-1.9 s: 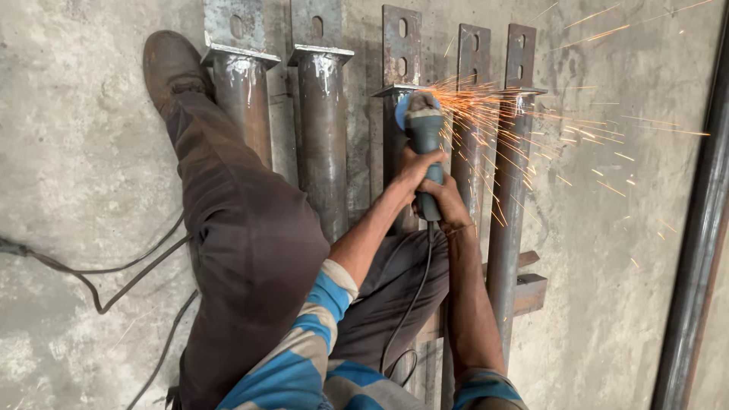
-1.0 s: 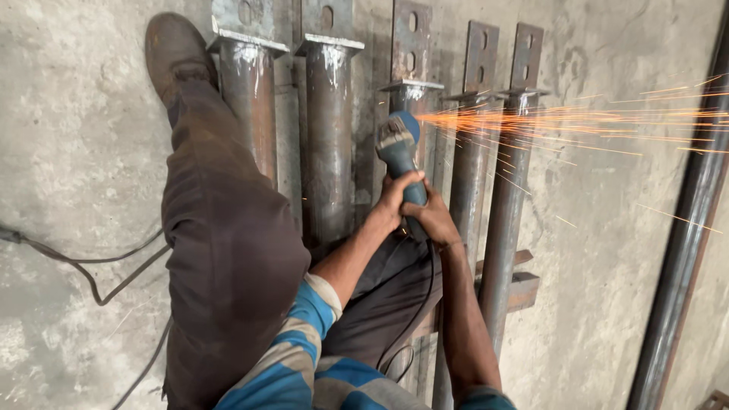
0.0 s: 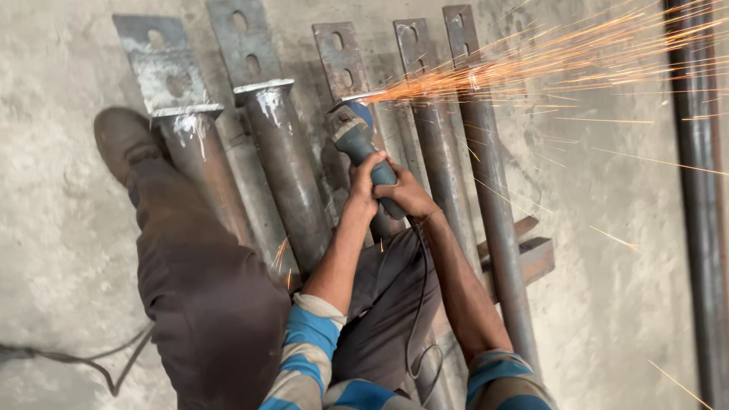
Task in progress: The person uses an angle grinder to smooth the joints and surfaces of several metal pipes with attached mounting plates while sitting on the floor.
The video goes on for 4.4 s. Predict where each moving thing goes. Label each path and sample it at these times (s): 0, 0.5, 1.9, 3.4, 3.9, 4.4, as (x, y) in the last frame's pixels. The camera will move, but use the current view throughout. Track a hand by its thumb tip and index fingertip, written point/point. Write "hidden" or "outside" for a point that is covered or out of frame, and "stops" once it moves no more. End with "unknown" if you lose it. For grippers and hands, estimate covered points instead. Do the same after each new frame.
angle grinder with blue disc: (362, 150) (386, 146) (389, 140) stops
left hand: (381, 153)/(383, 155) (400, 149)/(393, 155) (402, 140)/(389, 154) (403, 149)/(389, 147) (404, 146)/(386, 142) (408, 150)/(392, 141)
right hand: (374, 191)/(378, 165) (396, 180)/(382, 176) (398, 159)/(382, 157) (402, 172)/(383, 172) (397, 173)/(380, 175) (394, 180)/(383, 184)

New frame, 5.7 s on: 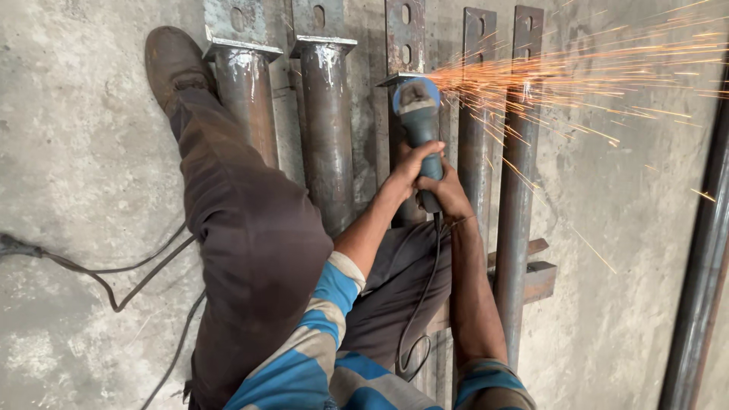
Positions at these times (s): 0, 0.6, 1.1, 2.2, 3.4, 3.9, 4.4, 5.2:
angle grinder with blue disc: (423, 133) (445, 129) (435, 116) (423, 116) (423, 119) (422, 131) (390, 137) (421, 140)
left hand: (436, 146)/(436, 147) (459, 147)/(455, 141) (452, 134)/(446, 130) (444, 132)/(438, 125) (434, 132)/(426, 124) (434, 144)/(417, 131) (405, 142)/(406, 144) (437, 145)/(421, 140)
right hand: (417, 184)/(421, 158) (435, 181)/(439, 159) (430, 168)/(432, 153) (418, 168)/(425, 146) (405, 164)/(409, 145) (412, 169)/(407, 166) (393, 181)/(400, 156) (417, 171)/(409, 170)

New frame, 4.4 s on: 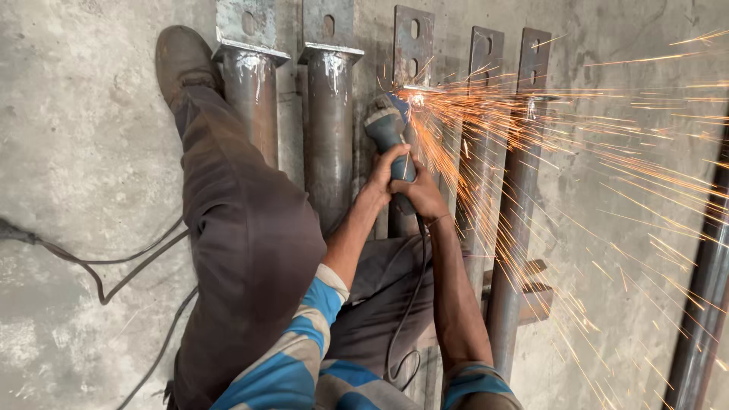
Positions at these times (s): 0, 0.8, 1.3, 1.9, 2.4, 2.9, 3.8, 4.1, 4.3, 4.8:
angle grinder with blue disc: (392, 142) (423, 145) (412, 147) (408, 145) (398, 151) (398, 160) (368, 149) (410, 169) (441, 181) (453, 150)
black grinder power cord: (412, 300) (412, 300) (412, 300) (412, 300) (412, 300) (412, 300) (374, 332) (391, 343) (359, 375) (364, 373)
left hand: (407, 147)/(408, 149) (439, 150)/(423, 145) (425, 149)/(407, 153) (419, 154)/(405, 151) (411, 160)/(402, 158) (400, 164)/(394, 155) (379, 146)/(373, 139) (417, 185)/(412, 176) (446, 198)/(441, 186) (456, 176)/(454, 165)
right hand: (394, 186)/(402, 161) (418, 176)/(411, 176) (419, 163)/(408, 163) (403, 171)/(390, 171) (381, 220)/(409, 189) (385, 237)/(406, 208) outside outside outside outside

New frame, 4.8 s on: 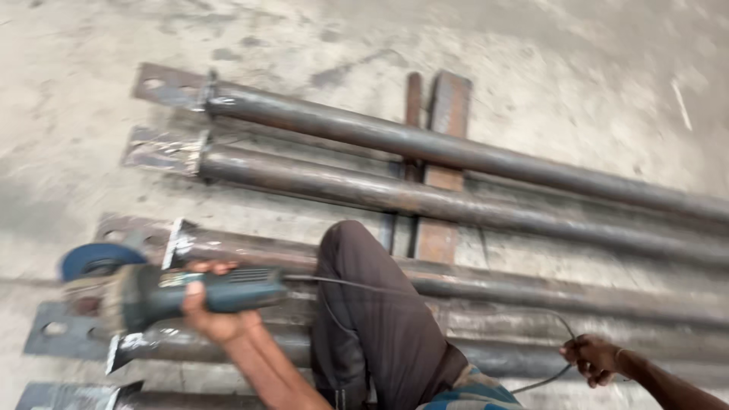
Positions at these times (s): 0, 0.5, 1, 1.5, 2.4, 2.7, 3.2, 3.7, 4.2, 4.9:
angle grinder with blue disc: (165, 294) (284, 290) (406, 209) (487, 170) (520, 135) (480, 128) (460, 102) (523, 111) (511, 142) (507, 99)
black grinder power cord: (467, 302) (451, 327) (508, 287) (527, 280) (526, 252) (509, 231) (480, 213) (513, 200) (517, 205) (522, 212)
left hand: (198, 288)/(198, 268) (308, 293)/(285, 267) (439, 212)/(412, 191) (521, 188)/(494, 162) (559, 150)/(521, 117) (515, 138)/(490, 116) (495, 115)/(467, 86) (506, 127)/(472, 94) (475, 160)/(437, 129) (542, 114)/(518, 89)
right hand: (557, 355)/(573, 370) (506, 284)/(519, 288) (500, 289)/(506, 289) (494, 255)/(504, 257) (479, 251)/(489, 253) (479, 252)/(488, 253) (475, 250)/(483, 249) (473, 264)/(479, 262) (452, 312)/(455, 307) (512, 246)/(515, 243)

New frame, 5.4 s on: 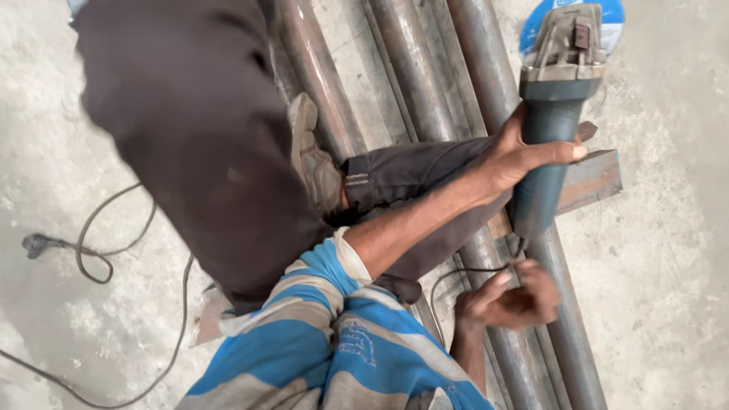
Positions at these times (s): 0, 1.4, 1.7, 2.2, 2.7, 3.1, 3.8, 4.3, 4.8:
angle grinder with blue disc: (551, 123) outside outside outside outside outside outside outside outside
black grinder power cord: (456, 272) (446, 127) stops
left hand: (573, 157)/(569, 114) outside outside outside outside outside outside outside outside
right hand: (507, 271)/(533, 279) (447, 76)/(462, 46) (423, 52)/(437, 10) (417, 21)/(407, 14) (413, 17)/(407, 15) (409, 15)/(405, 16) (402, 36)/(400, 27) (408, 26)/(404, 19) (420, 18)/(417, 15)

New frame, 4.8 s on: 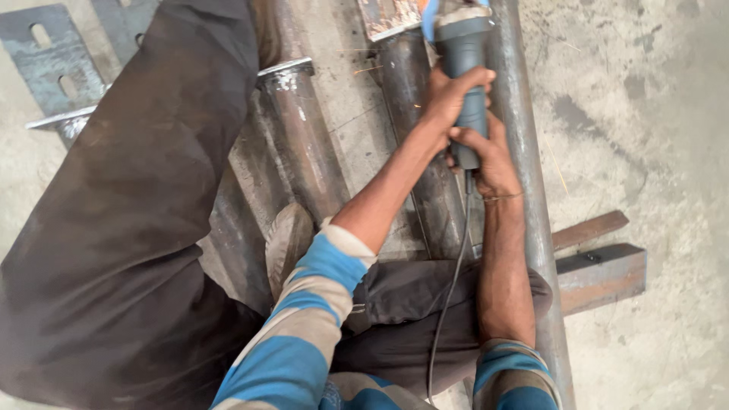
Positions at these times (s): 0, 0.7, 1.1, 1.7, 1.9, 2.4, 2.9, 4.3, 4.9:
angle grinder with blue disc: (465, 66) (464, 69) (462, 69) (445, 79) (425, 83) (440, 70) (465, 83) (430, 75) (447, 81)
left hand: (490, 77)/(482, 71) (486, 78)/(472, 71) (483, 78)/(473, 80) (469, 91)/(458, 85) (451, 95)/(446, 93) (461, 79)/(451, 79) (484, 92)/(465, 82) (451, 76)/(444, 80) (469, 94)/(460, 90)
right hand: (452, 130)/(451, 114) (448, 134)/(447, 118) (446, 137)/(450, 117) (433, 148)/(437, 128) (426, 155)/(430, 131) (438, 138)/(436, 121) (449, 142)/(446, 135) (427, 142)/(427, 124) (435, 152)/(438, 134)

